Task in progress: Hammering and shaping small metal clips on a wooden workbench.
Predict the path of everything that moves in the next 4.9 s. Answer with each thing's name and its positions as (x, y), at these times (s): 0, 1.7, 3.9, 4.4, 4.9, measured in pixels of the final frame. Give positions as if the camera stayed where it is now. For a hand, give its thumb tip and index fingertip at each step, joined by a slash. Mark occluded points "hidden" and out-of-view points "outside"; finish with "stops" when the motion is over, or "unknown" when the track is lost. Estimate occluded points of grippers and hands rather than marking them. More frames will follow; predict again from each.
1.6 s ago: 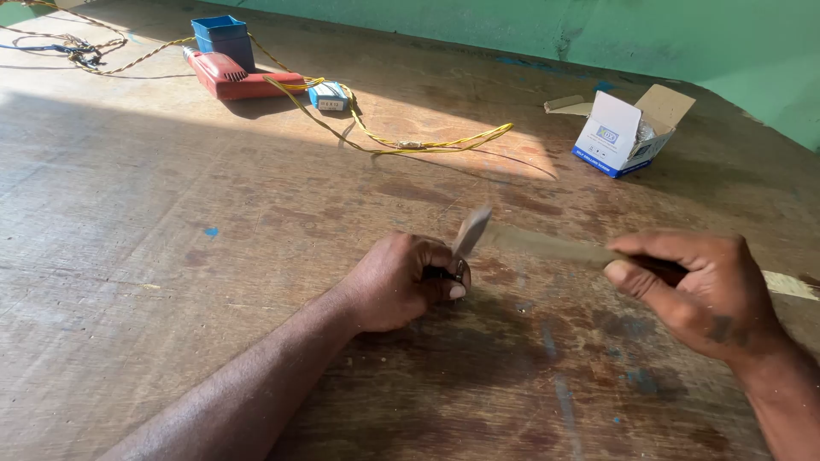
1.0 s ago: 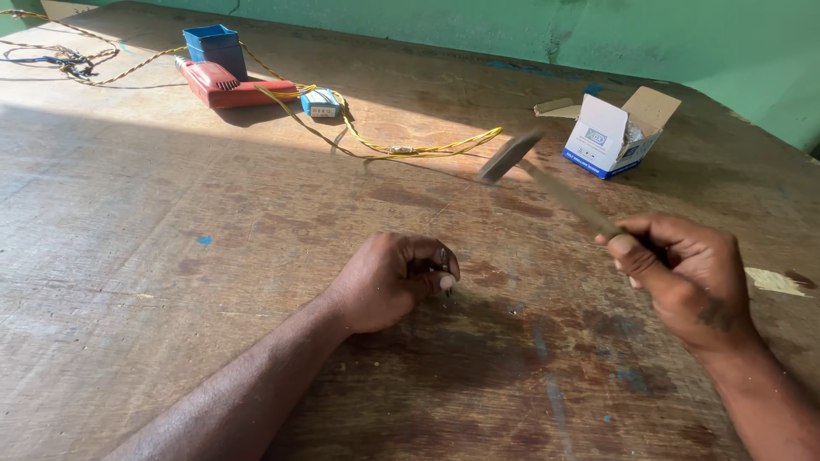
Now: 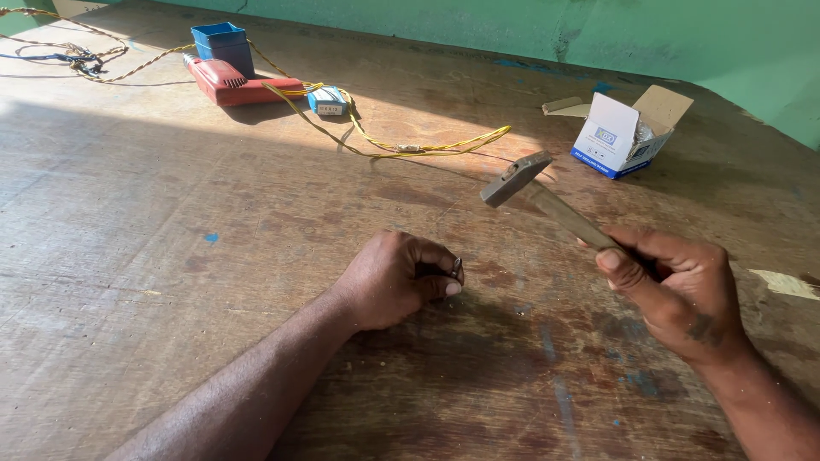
small metal clip with pin: (457, 270) (484, 285) hidden hidden hidden
left hand: (458, 288)/(458, 279) (485, 303)/(485, 285) unknown

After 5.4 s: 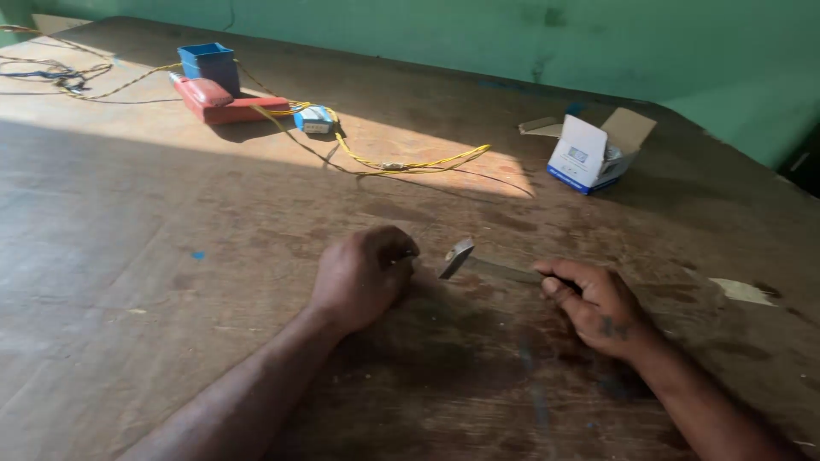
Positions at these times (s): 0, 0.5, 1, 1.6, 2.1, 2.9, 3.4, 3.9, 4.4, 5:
small hammer with wooden handle: (505, 271) (506, 269) (491, 283) (693, 196) (529, 237) (530, 329) (485, 367) (484, 374) (523, 331) (460, 391)
small metal clip with pin: (413, 256) (421, 250) (426, 252) (416, 244) (409, 233) (415, 218) stops
left hand: (412, 264)/(413, 250) (420, 265)/(421, 251) (434, 258)/(438, 260) (420, 249)/(424, 245) (416, 244)/(416, 233) (422, 227)/(420, 219) stops
right hand: (548, 286)/(539, 272) (550, 279)/(539, 270) (536, 286)/(529, 277) (607, 232)/(601, 218) (577, 272)/(561, 259) (563, 342)/(538, 323) (539, 358)/(515, 345) (549, 347)/(522, 337) (534, 355)/(510, 336) (528, 362)/(502, 346)

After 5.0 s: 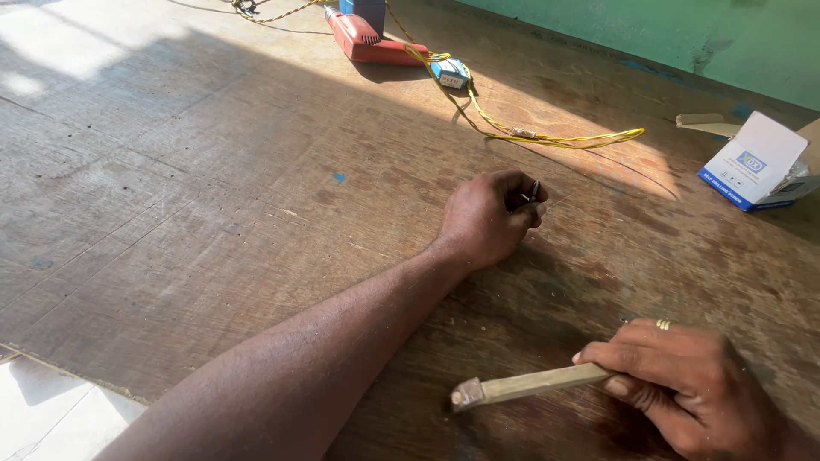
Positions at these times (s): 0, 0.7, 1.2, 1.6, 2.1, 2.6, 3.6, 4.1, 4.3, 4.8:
small hammer with wooden handle: (541, 382) (623, 340) (622, 350) (539, 389) (565, 368) (586, 314) (599, 284) (614, 265) (578, 271) (596, 314)
small metal clip with pin: (534, 195) (537, 193) (537, 194) (534, 196) (535, 192) (534, 191) (533, 191) (515, 196) stops
left hand: (540, 207)/(538, 199) (540, 207)/(537, 199) (540, 208)/(538, 200) (539, 209)/(538, 199) (538, 207)/(536, 198) (537, 208)/(535, 195) (543, 206)/(542, 193) (522, 209)/(532, 194) (521, 210)/(521, 197) (514, 187)/(522, 184)
right hand: (631, 376)/(602, 350) (641, 370)/(611, 346) (635, 374)/(609, 347) (630, 372)/(598, 349) (624, 373)/(597, 360) (639, 346)/(617, 327) (647, 324)/(641, 299) (648, 303)/(655, 302) (624, 306)/(635, 300) (663, 328)/(641, 303)

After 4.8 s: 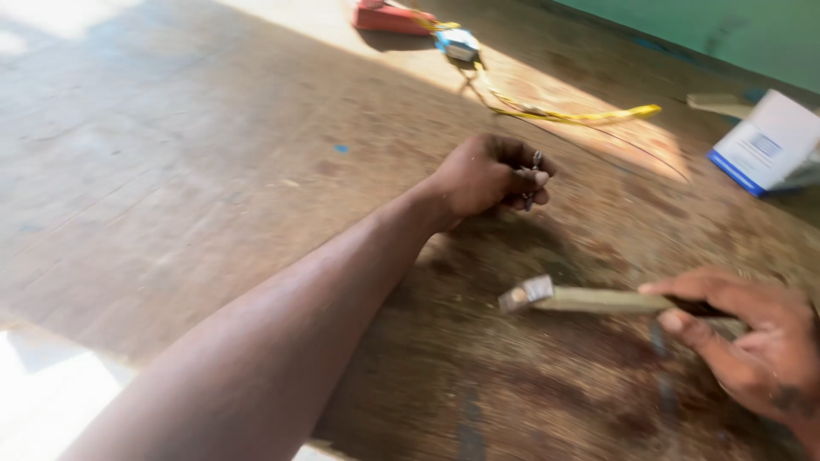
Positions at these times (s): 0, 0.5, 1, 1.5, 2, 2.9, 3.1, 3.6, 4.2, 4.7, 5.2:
small hammer with wooden handle: (605, 301) (779, 330) (579, 356) (561, 364) (557, 376) (615, 258) (614, 258) (713, 300) (603, 343) (566, 363) (625, 256)
small metal clip with pin: (534, 175) (500, 143) (499, 143) (501, 147) (502, 148) (497, 150) (497, 148) (509, 148) (517, 148) (514, 154) (514, 154)
left hand: (534, 168)/(543, 165) (503, 131)/(515, 131) (507, 135)/(516, 137) (509, 140)/(517, 141) (511, 143)/(519, 144) (506, 147)/(512, 148) (506, 146)/(511, 148) (519, 146)/(522, 150) (524, 147)/(527, 151) stops
right hand: (672, 318)/(652, 293) (713, 342)/(694, 312) (656, 370)/(640, 352) (644, 372)/(631, 355) (632, 374)/(613, 362) (668, 305)/(664, 269) (666, 300)/(655, 263) (695, 337)/(697, 298) (669, 360)/(646, 338) (655, 363)/(630, 328) (678, 311)/(679, 275)

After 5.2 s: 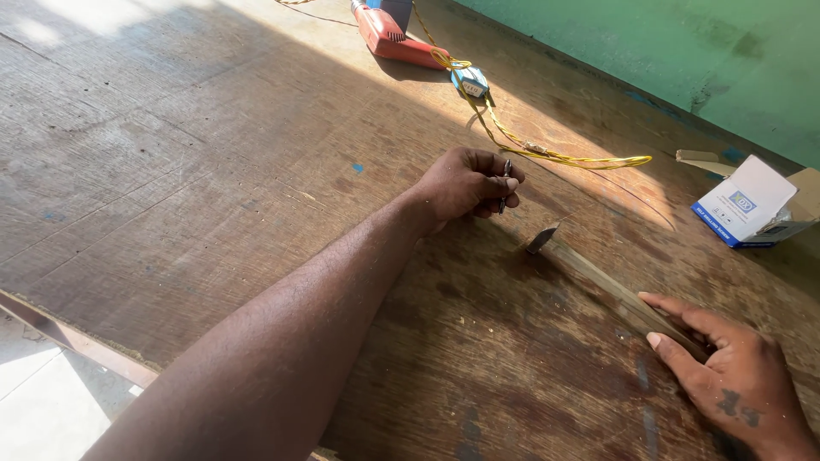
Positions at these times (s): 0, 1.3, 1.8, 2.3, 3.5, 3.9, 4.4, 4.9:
small hammer with wooden handle: (605, 284) (546, 275) (533, 284) (595, 292) (627, 266) outside (762, 259) (688, 287)
small metal clip with pin: (506, 182) hidden hidden (490, 191) (515, 192) (560, 252) (579, 277) (582, 288)
right hand: (652, 340)/(653, 305) (588, 334)/(580, 309) (579, 325)/(577, 317) (631, 338)/(641, 315) (674, 307)/(690, 305) (788, 311)/(802, 284) (784, 311)/(780, 276) (699, 324)/(710, 287)

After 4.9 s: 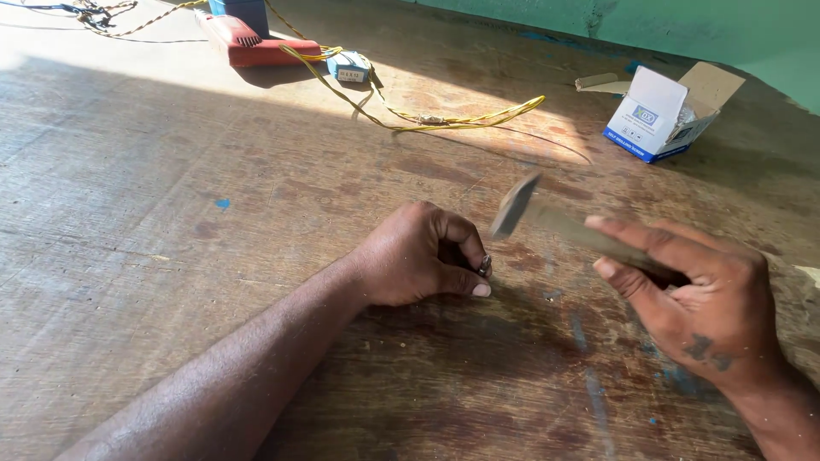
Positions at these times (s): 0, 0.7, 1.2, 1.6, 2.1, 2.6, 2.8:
small hammer with wooden handle: (583, 234) (598, 226) (643, 204) (694, 183) (714, 173) (668, 201) (679, 190)
right hand: (602, 268)/(601, 228) (630, 248)/(636, 219) (641, 239)/(658, 204) (663, 232)/(681, 208) (670, 223)/(688, 195) (655, 234)/(665, 206) (649, 246)/(662, 222)

